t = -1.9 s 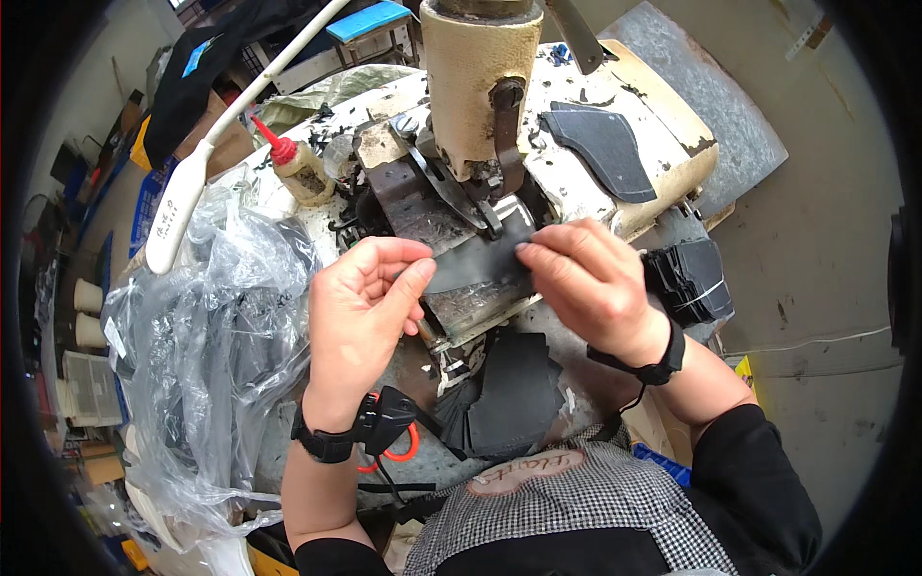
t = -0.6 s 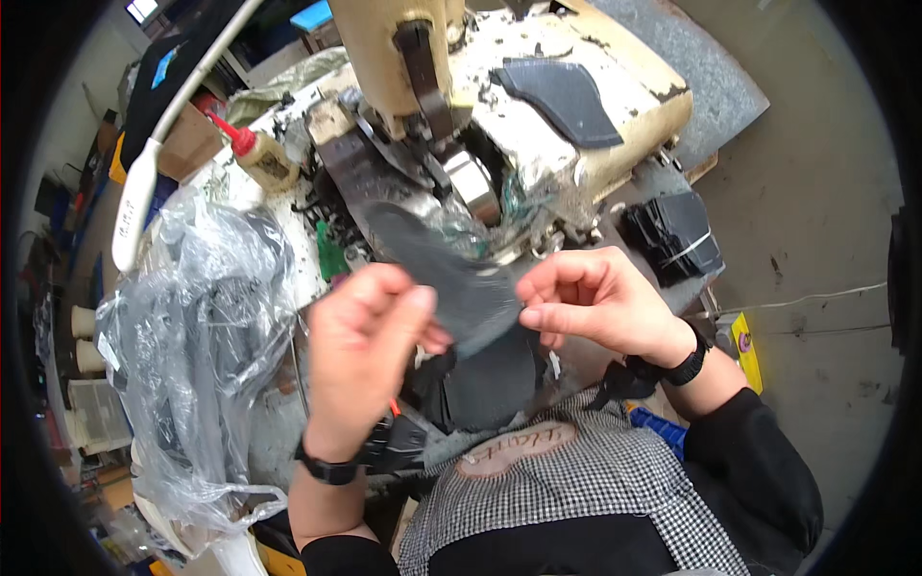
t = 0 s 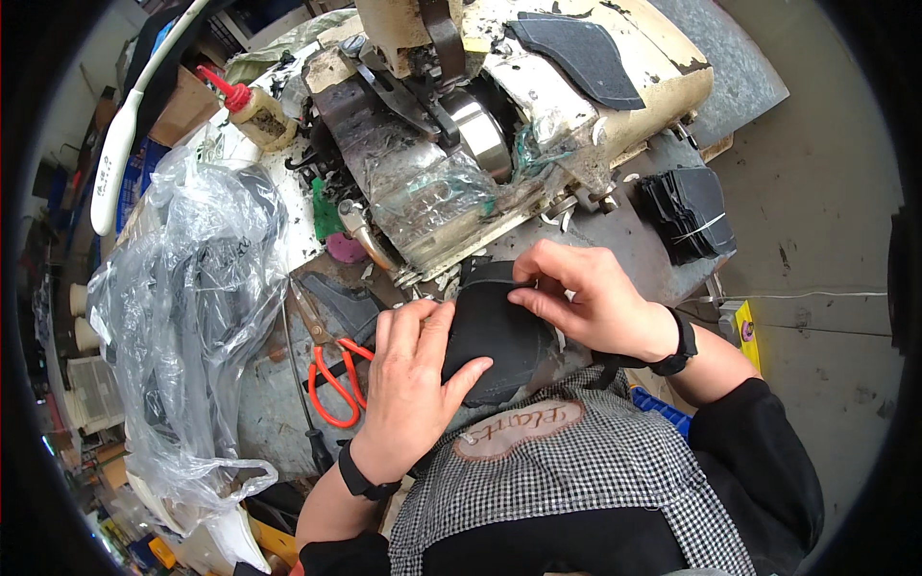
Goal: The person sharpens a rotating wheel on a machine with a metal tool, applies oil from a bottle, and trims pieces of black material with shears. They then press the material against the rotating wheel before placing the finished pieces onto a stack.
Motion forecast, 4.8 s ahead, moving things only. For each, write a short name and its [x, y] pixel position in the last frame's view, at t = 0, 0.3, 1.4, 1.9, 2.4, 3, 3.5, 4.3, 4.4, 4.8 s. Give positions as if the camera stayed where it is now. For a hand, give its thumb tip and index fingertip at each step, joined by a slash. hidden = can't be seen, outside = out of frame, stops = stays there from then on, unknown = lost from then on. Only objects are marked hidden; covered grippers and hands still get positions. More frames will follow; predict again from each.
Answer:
black leather piece: [494, 334] [461, 282] [433, 205] [583, 58] [581, 122] [538, 186] [512, 201] [504, 331] [498, 324] [487, 349]
left hand: [477, 354]/[453, 312] [423, 306]/[418, 304] [385, 170]/[377, 179] [428, 193]/[422, 194] [478, 222]/[485, 197] [500, 229]/[494, 224] [507, 275]/[487, 276] [451, 282]/[462, 257] [442, 289]/[448, 267] [452, 310]/[443, 296]
right hand: [522, 307]/[521, 275] [527, 247]/[501, 218] [515, 236]/[490, 193] [616, 117]/[611, 89] [618, 138]/[622, 155] [586, 213]/[572, 200] [560, 225]/[576, 234] [588, 249]/[559, 248] [628, 169]/[611, 148] unknown

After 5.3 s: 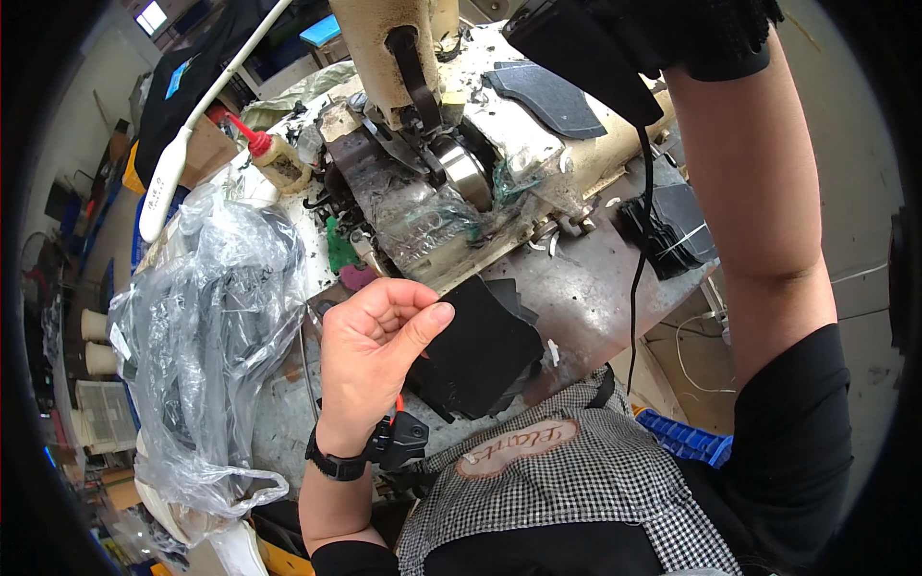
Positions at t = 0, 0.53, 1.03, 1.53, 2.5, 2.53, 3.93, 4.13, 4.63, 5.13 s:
black leather piece: [475, 346] [460, 315] [462, 330] [457, 333] [449, 339] [451, 338] [464, 295] [457, 286] [476, 237] [422, 253]
left hand: [441, 309]/[434, 300] [406, 266]/[410, 260] [411, 283]/[408, 276] [408, 287]/[405, 279] [403, 292]/[400, 283] [402, 292]/[399, 284] [409, 237]/[412, 243] [401, 228]/[395, 247] [415, 219]/[403, 239] [368, 237]/[369, 245]
right hand: outside [545, 226]/[545, 200] [577, 246]/[587, 223] [580, 230]/[603, 214] [575, 237]/[589, 218] [571, 238]/[590, 222] [529, 271]/[493, 251] [506, 268]/[477, 239] [529, 233]/[505, 199] [488, 281]/[466, 257]

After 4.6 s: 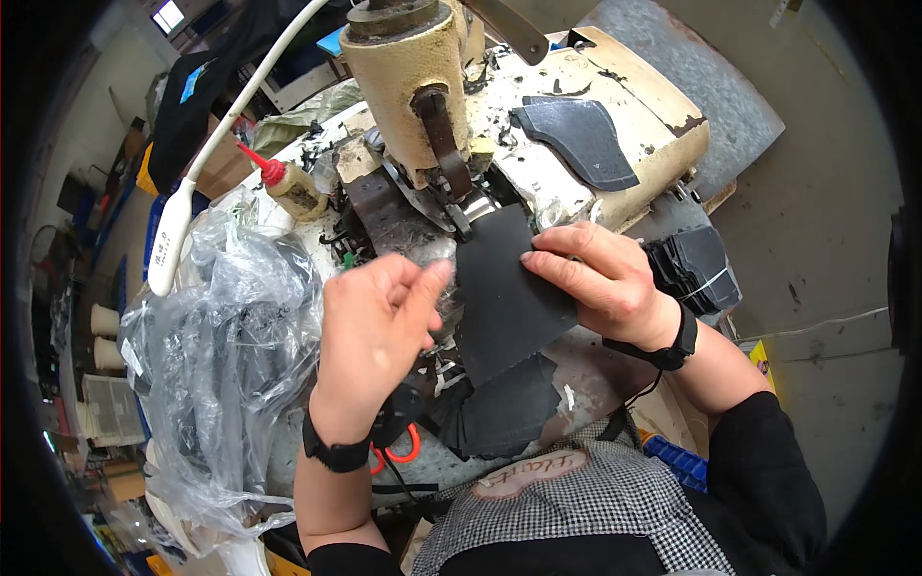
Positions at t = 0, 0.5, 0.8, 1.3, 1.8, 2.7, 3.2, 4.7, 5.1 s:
black leather piece: [504, 292] [445, 309] [471, 281] [570, 156] [596, 199] [667, 130] [635, 128] stops
black leather piece: [581, 140] [581, 140] [581, 140] [581, 140] [581, 140] [581, 124] [622, 203] [514, 348] [514, 349]
black leather piece: hidden hidden hidden hidden hidden hidden hidden [541, 382] [524, 390]
left hand: [441, 271]/[428, 288] [392, 288]/[392, 295] [425, 251]/[419, 257] [472, 274]/[468, 273] [577, 260]/[574, 247] [598, 187]/[601, 146] [588, 204]/[590, 166] [498, 394]/[544, 329] [493, 423]/[526, 336]
right hand: [557, 287]/[536, 255] [514, 338]/[494, 317] [527, 299]/[516, 288] [624, 186]/[624, 168] [647, 205]/[642, 213] [702, 139]/[696, 143] [665, 132]/[688, 102] [536, 416]/[533, 420] [538, 418]/[529, 429]

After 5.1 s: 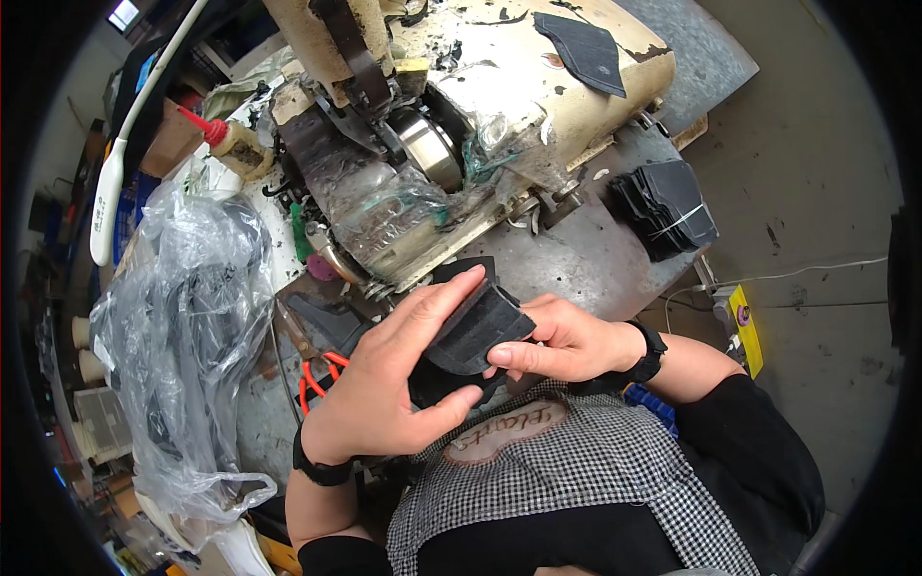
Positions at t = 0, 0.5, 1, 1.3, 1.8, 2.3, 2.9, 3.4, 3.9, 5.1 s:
black leather piece: [461, 279] [433, 286] [400, 220] [411, 192] [448, 203] [560, 250] [489, 283] [392, 248] [451, 173] [568, 49]
black leather piece: [480, 328] [486, 330] [456, 270] [464, 237] [510, 285] [564, 304] [573, 295] stops
left hand: [448, 369]/[474, 265] [399, 281]/[398, 274] [361, 227]/[367, 260] [373, 218]/[375, 245] [470, 320]/[452, 247] [535, 311]/[553, 279] [462, 279]/[455, 210] [339, 246]/[335, 257] [389, 170]/[377, 177] [528, 348]/[534, 310]
right hand: [498, 360]/[491, 375] [500, 357]/[496, 373] [454, 267]/[463, 312] [461, 239]/[469, 282] [518, 306]/[525, 327] [589, 318]/[608, 262] [605, 255]/[623, 199] [481, 244]/[456, 216] [513, 185]/[488, 150] [588, 54]/[591, 52]

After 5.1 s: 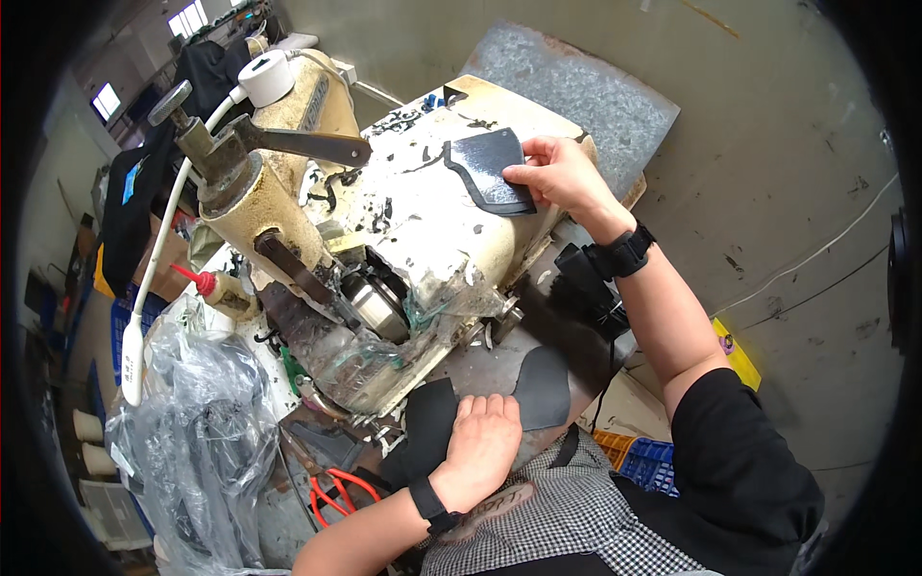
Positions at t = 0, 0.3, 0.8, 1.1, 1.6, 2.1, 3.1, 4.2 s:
black leather piece: [542, 389] [542, 389] [544, 401] [519, 386] [484, 383] [490, 445] [467, 454] [468, 433]
black leather piece: hidden hidden hidden hidden hidden hidden [459, 470] [362, 465]
left hand: [507, 441]/[504, 409] [503, 432]/[501, 411] [514, 429]/[506, 394] [513, 418]/[500, 393] [450, 431]/[462, 427] [491, 459]/[476, 422] [511, 481]/[481, 420] [395, 463]/[365, 412]
right hand: [509, 169]/[512, 164] [525, 275]/[531, 247] [554, 379]/[554, 358] [555, 389]/[550, 377] [561, 430]/[569, 421] [532, 425]/[533, 413] [493, 443]/[473, 431] [529, 428]/[539, 431]

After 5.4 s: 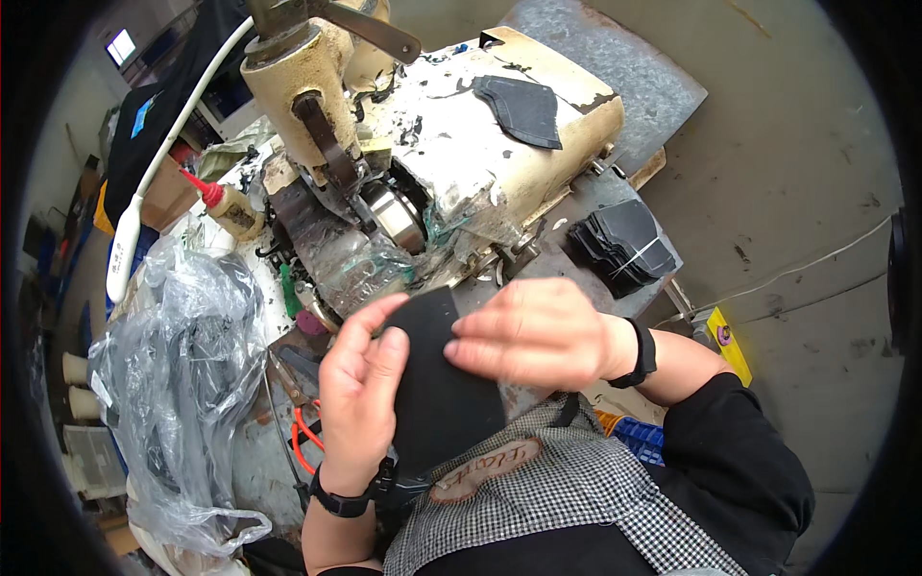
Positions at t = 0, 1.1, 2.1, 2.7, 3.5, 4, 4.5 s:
black leather piece: [439, 377] [423, 284] [329, 296] [430, 180] [523, 104] [502, 108] [502, 108]
black leather piece: hidden hidden hidden [437, 370] [437, 370] [441, 366] [426, 338]
left hand: [389, 334]/[394, 302] [378, 335]/[392, 332] [298, 287]/[297, 296] [390, 257]/[376, 271] [426, 406]/[396, 375] [420, 390]/[396, 369] [402, 397]/[397, 390]
right hand: [486, 349]/[466, 337] [461, 338]/[446, 315] [400, 296]/[373, 273] [480, 153]/[451, 139] [539, 119]/[551, 119] [483, 264]/[486, 253] [454, 317]/[424, 299]

